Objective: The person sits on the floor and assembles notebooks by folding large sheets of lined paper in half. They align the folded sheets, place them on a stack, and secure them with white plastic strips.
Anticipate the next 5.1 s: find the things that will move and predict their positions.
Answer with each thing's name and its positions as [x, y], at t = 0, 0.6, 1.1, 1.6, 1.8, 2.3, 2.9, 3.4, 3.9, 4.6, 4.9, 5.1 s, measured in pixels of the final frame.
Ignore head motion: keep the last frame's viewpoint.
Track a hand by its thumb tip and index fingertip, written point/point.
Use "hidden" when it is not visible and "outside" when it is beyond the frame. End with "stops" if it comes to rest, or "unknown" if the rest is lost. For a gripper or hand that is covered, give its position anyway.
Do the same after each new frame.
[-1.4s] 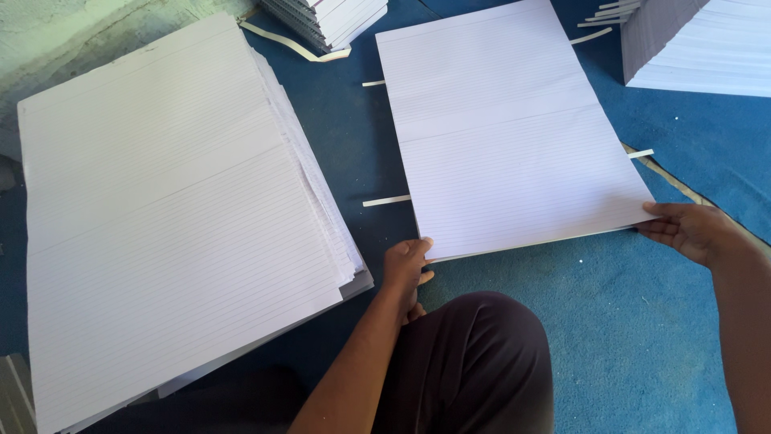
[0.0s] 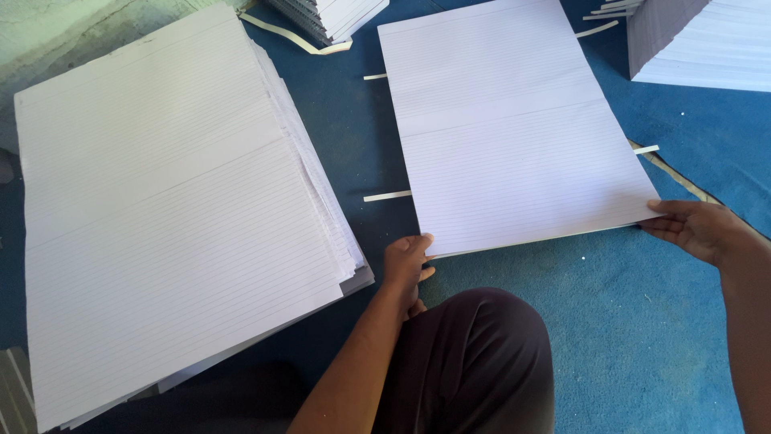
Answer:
left hand: [428, 235]/[428, 241] [429, 237]/[425, 246] [431, 238]/[422, 246] [438, 216]/[428, 237] [437, 213]/[429, 234] [441, 214]/[433, 232] [453, 216]/[438, 230] [447, 212]/[428, 227] [429, 162]/[389, 158] [409, 112]/[402, 131] [406, 98]/[392, 120] [406, 97]/[391, 119]
right hand: [656, 201]/[661, 209] [651, 204]/[660, 214] [649, 206]/[656, 215] [657, 174]/[655, 197] [656, 174]/[653, 199] [652, 175]/[652, 200] [647, 180]/[660, 200] [635, 189]/[650, 202] [632, 119]/[644, 142] [585, 92]/[598, 111] [582, 72]/[588, 102] [575, 64]/[586, 88]

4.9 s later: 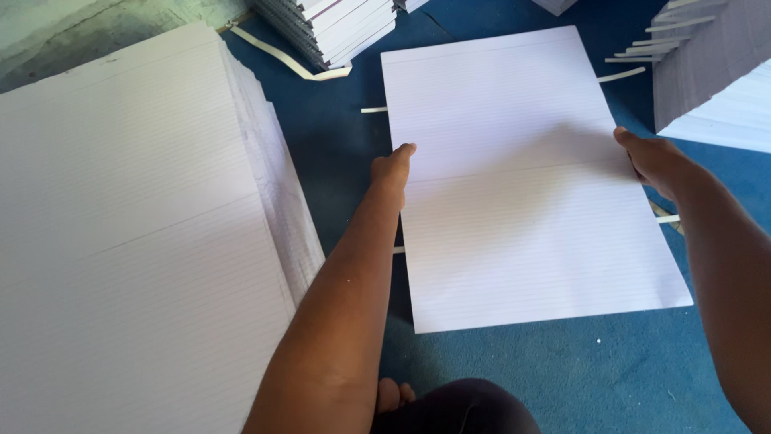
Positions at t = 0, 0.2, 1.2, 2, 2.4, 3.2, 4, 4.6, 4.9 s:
squared batch of lined paper sheets: [510, 171] [507, 175] [507, 171] [506, 173] [510, 178] [483, 175] stops
left hand: [414, 145]/[397, 163] [414, 143]/[396, 161] [416, 145]/[402, 156] [428, 138]/[406, 152] [423, 129]/[388, 139] [268, 149]/[286, 140] [49, 269]/[74, 257] [28, 294]/[47, 278] [32, 291]/[44, 273]
right hand: [616, 133]/[619, 164] [609, 124]/[617, 147] [607, 96]/[613, 144] [602, 112]/[628, 134] [598, 101]/[627, 121] [387, 116]/[427, 160] [92, 278]/[146, 234] [24, 308]/[61, 276] [45, 309]/[64, 281]

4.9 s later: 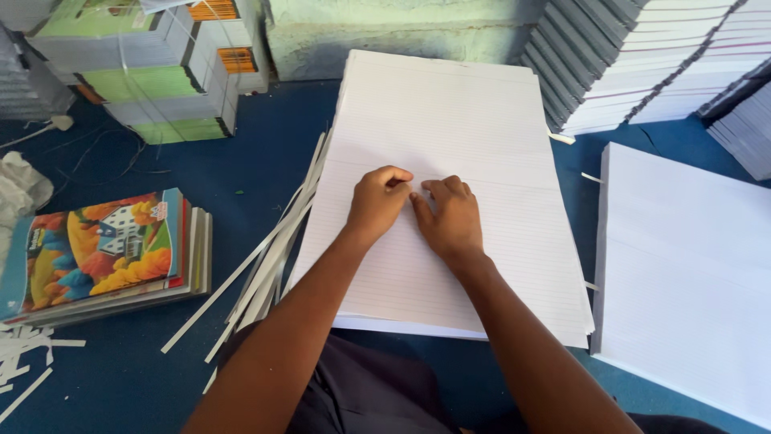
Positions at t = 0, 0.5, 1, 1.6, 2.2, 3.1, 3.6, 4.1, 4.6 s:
long white strip: hidden hidden hidden [267, 246] [254, 240] [249, 109] [403, 93] [575, 153] [685, 184]
long white strip: hidden hidden hidden [274, 249] [259, 242] [264, 116] [413, 103] [573, 163] [669, 195]
left hand: [407, 184]/[412, 177] [392, 168]/[395, 167] [263, 208]/[264, 208] [281, 259]/[265, 251] [261, 243]/[260, 242] [262, 117]/[269, 112] [412, 106]/[417, 102] [568, 166]/[567, 168] [670, 197]/[668, 200]
right hand: [415, 198]/[427, 188] [414, 199]/[421, 191] [412, 200]/[420, 193] [413, 200]/[422, 195] [414, 199]/[422, 196] [418, 184]/[439, 211] [484, 139]/[463, 147] [629, 174]/[614, 174] [725, 204]/[707, 205]

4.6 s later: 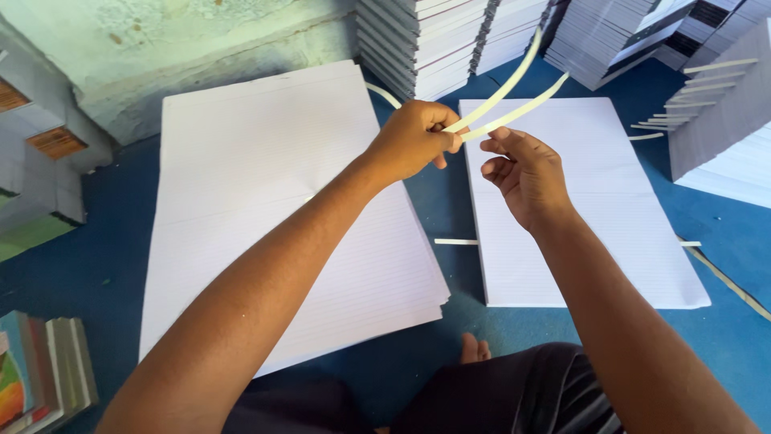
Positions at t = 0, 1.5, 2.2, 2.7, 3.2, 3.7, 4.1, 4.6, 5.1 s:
long white strip: [460, 125] [552, 127] [544, 128] [545, 135] [550, 139] stops
long white strip: [458, 139] [477, 127] [472, 142] [473, 144] [477, 145] [533, 156] [576, 184] [574, 231] [577, 234]
left hand: [458, 141]/[461, 142] [474, 129]/[478, 127] [467, 144]/[469, 142] [466, 147]/[467, 145] [468, 146]/[469, 148] [524, 156]/[519, 160] [547, 192]/[538, 194] [508, 226]/[511, 229] [508, 233]/[509, 225]
right hand: [502, 130]/[493, 136] [564, 125]/[557, 129] [553, 127]/[547, 132] [539, 135]/[545, 143] [534, 147]/[534, 150] [557, 162]/[555, 153] [628, 176]/[632, 186] [625, 233]/[616, 239] [618, 235]/[613, 244]

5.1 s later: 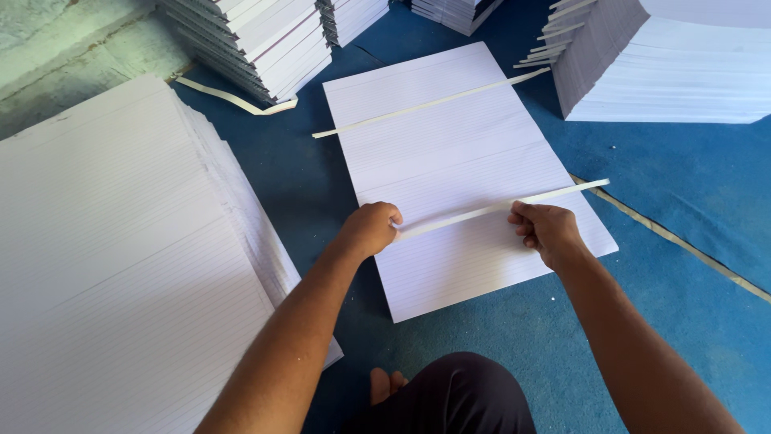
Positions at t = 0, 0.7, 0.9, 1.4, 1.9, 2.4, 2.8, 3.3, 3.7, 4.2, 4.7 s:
left hand: [396, 233]/[399, 222] [354, 227]/[351, 224] [357, 232]/[356, 230] [366, 234]/[363, 230] [371, 237]/[373, 239] [368, 218]/[365, 215] [339, 186]/[355, 171] [233, 317]/[255, 288] outside/[250, 381] [255, 417]/[245, 355] [255, 405]/[242, 346]
right hand: [516, 205]/[513, 215] [571, 204]/[575, 209] [579, 198]/[601, 198] [590, 198]/[602, 222] [586, 200]/[601, 224] [598, 204]/[613, 221] [564, 174]/[571, 172] [378, 210]/[394, 205] [295, 269]/[314, 283] [282, 289]/[297, 296] [280, 298]/[304, 320]

